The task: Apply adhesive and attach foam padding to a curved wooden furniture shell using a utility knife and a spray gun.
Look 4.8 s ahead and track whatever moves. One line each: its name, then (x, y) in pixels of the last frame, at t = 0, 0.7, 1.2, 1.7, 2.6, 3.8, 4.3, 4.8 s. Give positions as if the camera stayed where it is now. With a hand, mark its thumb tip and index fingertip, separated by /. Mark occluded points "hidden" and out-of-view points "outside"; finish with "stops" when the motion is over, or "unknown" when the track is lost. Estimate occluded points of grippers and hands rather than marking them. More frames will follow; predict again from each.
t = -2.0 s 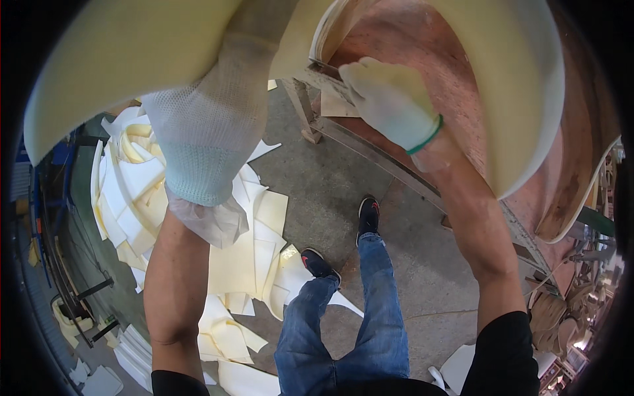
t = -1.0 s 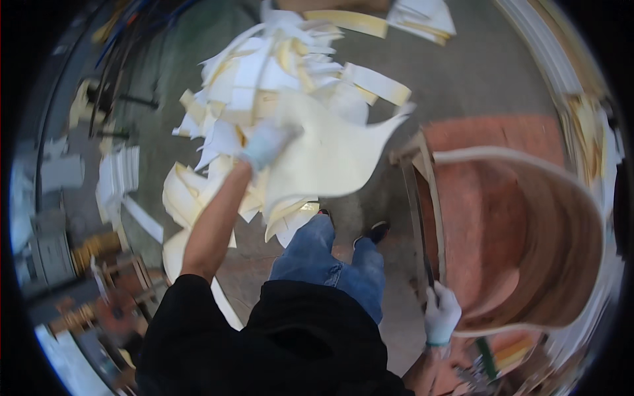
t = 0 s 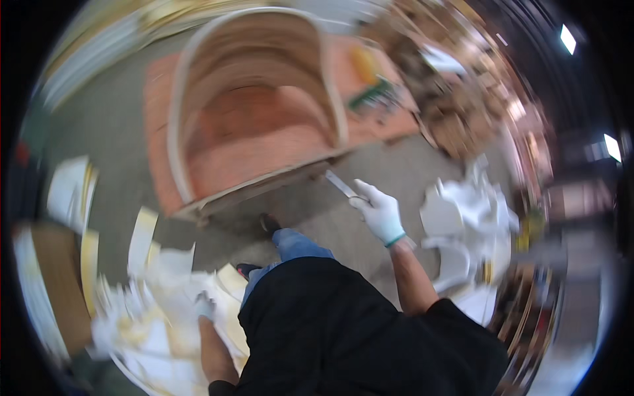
small utility knife blade: (340, 184) (413, 184) (413, 127) stops
long knife with wooden handle: hidden (410, 110) (410, 110) (415, 109) (409, 115) (395, 66) stops
curved wooden chair shell: (256, 59) (256, 59) (256, 59) (256, 59) (256, 59) (256, 59) (256, 59) (263, 47)
left hand: (205, 287)/(215, 281) (232, 267)/(232, 269) (267, 270)/(260, 273) (279, 257)/(274, 260) (274, 260)/(268, 262) (283, 285)/(279, 284) (264, 247)/(244, 263) (204, 182)/(188, 182)
right hand: (359, 202)/(362, 185) (410, 190)/(407, 189) (412, 136)/(413, 141) (393, 130)/(394, 137) (416, 150)/(417, 152) (403, 98)/(406, 84) (426, 84)/(430, 74) (330, 54)/(332, 45)

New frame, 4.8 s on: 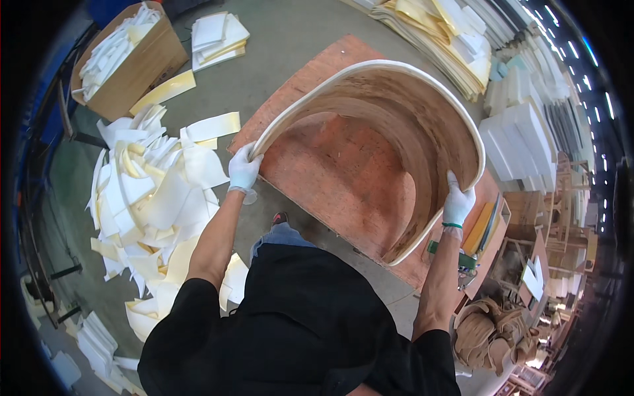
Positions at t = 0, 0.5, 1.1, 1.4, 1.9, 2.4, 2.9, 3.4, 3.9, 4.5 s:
curved wooden chair shell: (406, 109) (380, 141) (385, 171) (396, 178) (394, 190) (388, 190) (378, 182) (385, 184) (386, 198) (391, 202)
green-wrapped spray gun: (464, 263) (464, 263) (464, 263) (464, 263) (464, 263) (451, 262) (444, 303) (361, 354) (336, 345) (327, 358)
left hand: (261, 155)/(252, 142) (234, 120)/(235, 92) (271, 61)/(281, 56) (241, 89)/(266, 81) (261, 89)/(268, 81) (290, 94)/(284, 80) (309, 94)/(293, 98) (279, 140)/(296, 131) (243, 211)/(260, 179) (234, 228)/(243, 192)
right hand: (450, 173)/(461, 166) (476, 159)/(473, 160) (397, 216)/(396, 211) (399, 307)/(405, 309) (438, 272)/(451, 275) (450, 263)/(449, 261) (444, 307)/(441, 306) (374, 350)/(366, 350) (345, 325)/(353, 322) (332, 334)/(344, 330)

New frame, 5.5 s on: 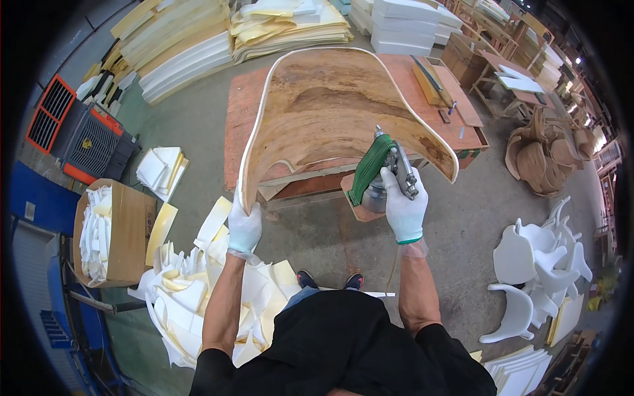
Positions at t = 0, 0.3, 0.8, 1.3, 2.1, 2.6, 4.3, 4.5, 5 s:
green-wrapped spray gun: (383, 166) (401, 169) (392, 177) (369, 192) (374, 210) (377, 230) (387, 227) (408, 224) (417, 210)
right hand: (386, 172)/(391, 165) (403, 173)/(407, 167) (396, 183)/(402, 176) (373, 202)/(377, 191) (376, 223)/(382, 215) (383, 242)/(390, 232) (393, 238)/(398, 228) (410, 233)/(416, 224) (419, 221)/(425, 213)

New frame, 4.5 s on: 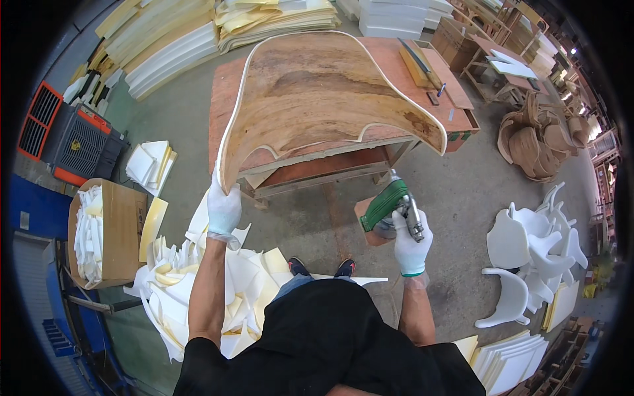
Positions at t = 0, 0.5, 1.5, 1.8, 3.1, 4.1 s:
green-wrapped spray gun: (393, 206) (402, 191) (404, 220) (392, 217) (414, 247) (414, 252)
right hand: (395, 215)/(402, 207) (404, 203)/(411, 195) (406, 228)/(413, 223) (394, 228)/(403, 220) (414, 257)/(423, 252) (413, 261)/(423, 257)

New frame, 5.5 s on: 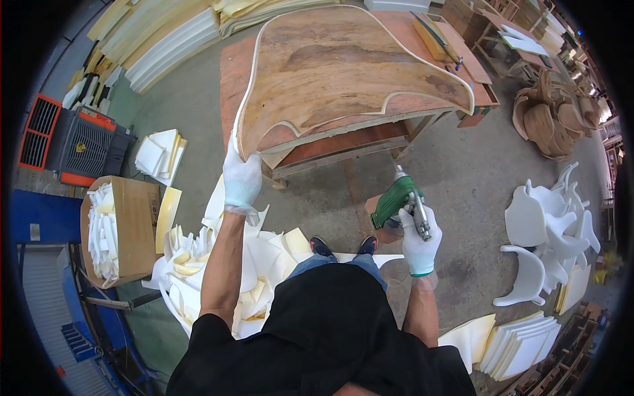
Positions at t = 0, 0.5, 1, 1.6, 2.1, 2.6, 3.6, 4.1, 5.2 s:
curved wooden chair shell: (325, 66) (332, 66) (336, 65) (337, 65) (337, 66) (339, 67) (339, 68) (340, 65) (329, 69)
green-wrapped spray gun: (400, 201) (382, 196) (379, 198) (391, 208) (383, 211) (393, 215) (433, 205) (441, 203) (398, 199)
left hand: (256, 151)/(245, 127) (252, 153)/(240, 129) (254, 154)/(242, 131) (253, 152)/(241, 129) (252, 151)/(241, 127) (252, 151)/(241, 127) (249, 146)/(240, 124) (248, 140)/(241, 118) (238, 109)/(239, 94)
right hand: (403, 214)/(410, 204) (387, 207)/(391, 196) (386, 212)/(389, 200) (394, 217)/(399, 208) (389, 224)/(391, 212) (396, 223)/(400, 215) (435, 213)/(442, 204) (441, 213)/(447, 205) (400, 207)/(405, 198)

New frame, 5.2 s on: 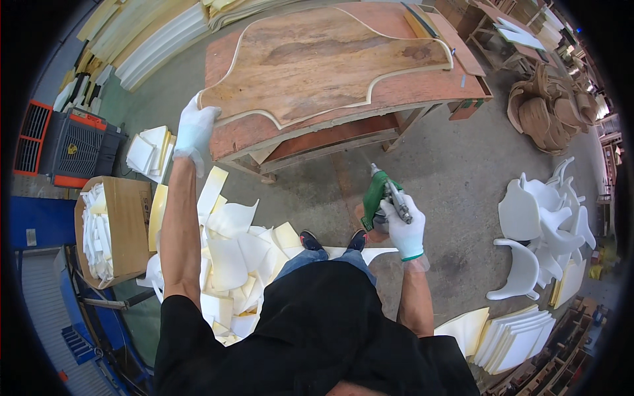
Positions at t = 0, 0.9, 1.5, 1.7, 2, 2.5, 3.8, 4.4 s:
green-wrapped spray gun: (382, 196) (340, 182) (356, 153) (332, 144) (313, 128) (314, 121) (304, 109) (299, 111)
left hand: (216, 108)/(217, 92) (211, 58)/(212, 63) (213, 48)/(213, 62) (187, 55)/(198, 65) (197, 160)/(205, 168) (263, 285)/(264, 292) (272, 298)/(275, 305) (273, 296)/(275, 301)
right hand: (384, 204)/(390, 195) (344, 191)/(348, 183) (358, 156)/(364, 150) (337, 151)/(340, 141) (320, 136)/(320, 126) (317, 128)/(318, 119) (305, 114)/(306, 104) (305, 122)/(304, 106)

